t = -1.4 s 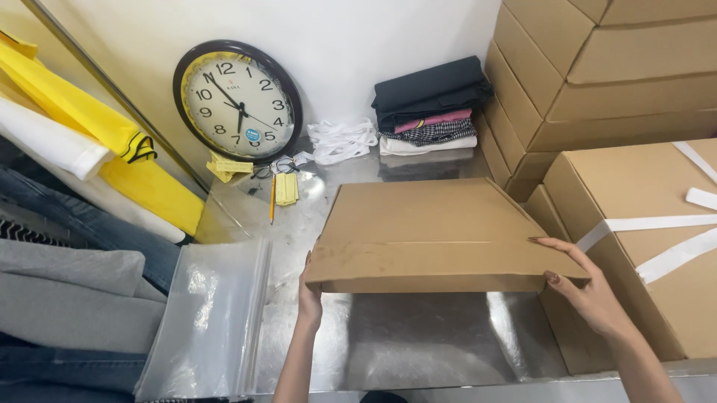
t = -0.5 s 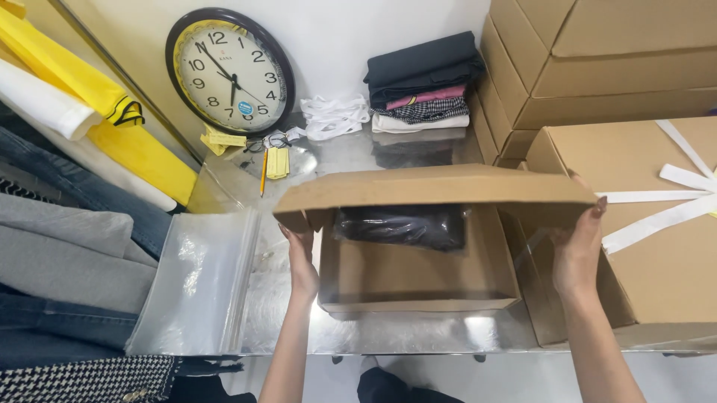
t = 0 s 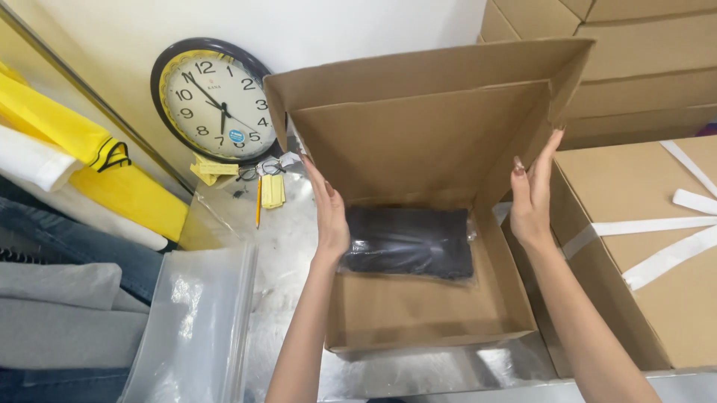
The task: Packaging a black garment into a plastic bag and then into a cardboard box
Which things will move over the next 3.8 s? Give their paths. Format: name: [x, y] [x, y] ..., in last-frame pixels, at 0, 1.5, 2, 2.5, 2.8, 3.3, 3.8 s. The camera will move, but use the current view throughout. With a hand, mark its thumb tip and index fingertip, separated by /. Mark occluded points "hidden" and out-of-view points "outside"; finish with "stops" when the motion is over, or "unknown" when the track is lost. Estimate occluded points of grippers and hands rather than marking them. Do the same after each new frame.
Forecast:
brown cardboard mailer box: [423, 213] [414, 199] stops
black garment in clear plastic bag: [407, 242] [413, 239] [412, 243] [414, 211] [357, 207] [288, 287] [297, 295]
left hand: [324, 182]/[307, 156] [412, 211]/[401, 223] [419, 210]/[399, 228] [396, 177]/[384, 194] [320, 181]/[316, 196] [248, 268]/[260, 285] [262, 278]/[265, 289]
right hand: [520, 167]/[559, 133] [431, 249]/[432, 258] [441, 241]/[433, 267] [444, 222]/[436, 227] [381, 205]/[380, 213] [289, 265]/[307, 272] [301, 279]/[318, 279]

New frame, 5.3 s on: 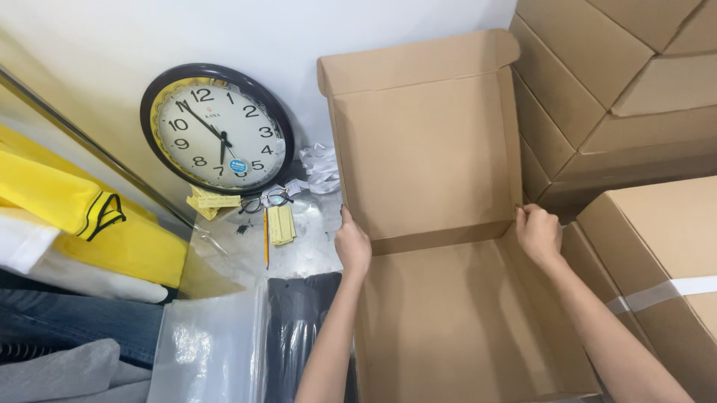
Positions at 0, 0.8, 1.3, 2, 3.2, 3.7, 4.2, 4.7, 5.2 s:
brown cardboard mailer box: [437, 235] [470, 300] [461, 287] [468, 301] [468, 342] [538, 399] [555, 398] [543, 385] [527, 394]
left hand: [352, 229]/[341, 209] [355, 275]/[351, 259] [344, 280]/[347, 274] [347, 280]/[342, 262] [365, 392]/[369, 390] outside/[343, 358] outside/[336, 335] outside/[360, 349] outside/[341, 376]
right hand: [520, 212]/[522, 212] [526, 258]/[525, 249] [524, 265]/[523, 253] [549, 254]/[554, 238] [602, 371]/[579, 365] outside outside outside outside

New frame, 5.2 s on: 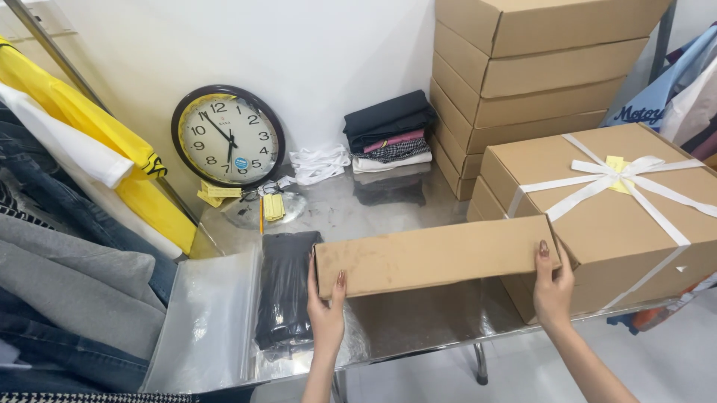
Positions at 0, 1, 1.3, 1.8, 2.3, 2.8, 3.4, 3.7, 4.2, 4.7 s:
brown cardboard mailer box: [435, 257] [413, 197] [447, 105] [541, 0] outside outside outside outside hidden hidden
left hand: [340, 278]/[311, 259] [310, 246]/[301, 242] [332, 154]/[314, 152] outside outside outside [503, 9]/[480, 1] [448, 53]/[443, 38] [303, 205]/[305, 195] [262, 285]/[258, 277]
right hand: [541, 247]/[550, 233] [522, 232]/[525, 232] [585, 160]/[575, 155] [702, 32]/[681, 42] outside outside outside [600, 39]/[597, 54] [425, 129]/[449, 104] [320, 268]/[332, 255]

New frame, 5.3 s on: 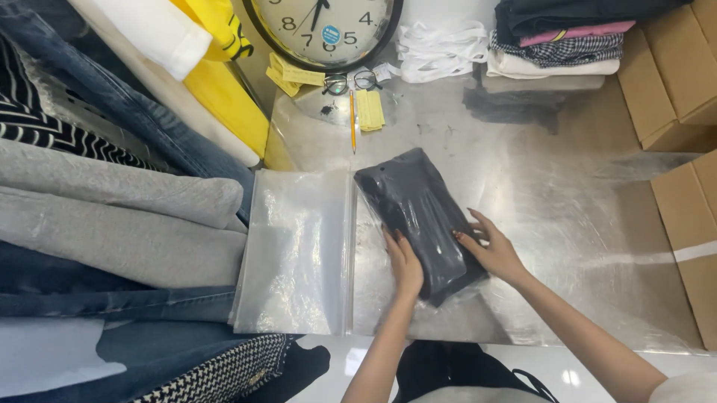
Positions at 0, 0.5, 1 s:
black garment in clear plastic bag: [421, 226] [475, 201] [474, 199]
left hand: [398, 234]/[385, 227] [507, 239]/[486, 232] [423, 256]/[387, 230]
right hand: [453, 235]/[471, 213] [531, 249]/[540, 214] [546, 228]/[557, 199]

